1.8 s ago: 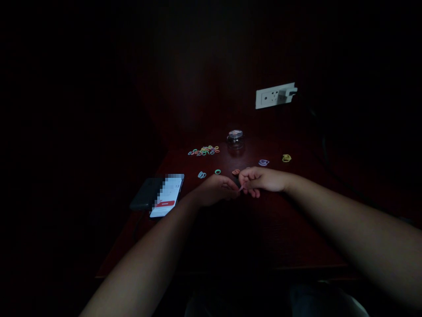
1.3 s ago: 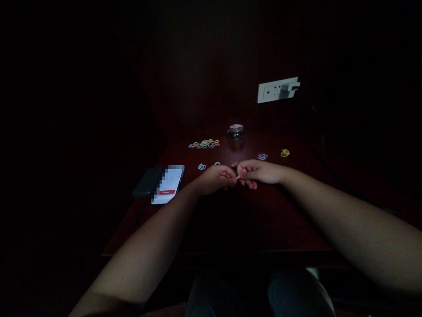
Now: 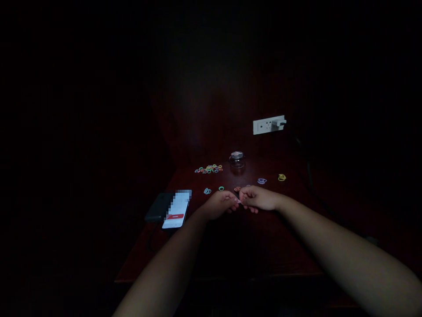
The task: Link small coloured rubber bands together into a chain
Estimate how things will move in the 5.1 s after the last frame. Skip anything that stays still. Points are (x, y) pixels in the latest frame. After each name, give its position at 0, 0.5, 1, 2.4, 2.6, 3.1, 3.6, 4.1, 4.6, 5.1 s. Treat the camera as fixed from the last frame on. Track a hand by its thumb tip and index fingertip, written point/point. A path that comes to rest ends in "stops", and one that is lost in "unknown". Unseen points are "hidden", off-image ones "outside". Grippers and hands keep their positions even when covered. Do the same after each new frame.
right hand: (239, 203)/(243, 203) (240, 201)/(242, 201) (239, 199)/(242, 199) (242, 196)/(246, 198) (243, 196)/(246, 198) (243, 195)/(246, 198) (243, 194)/(245, 197) (241, 198)/(244, 197) stops

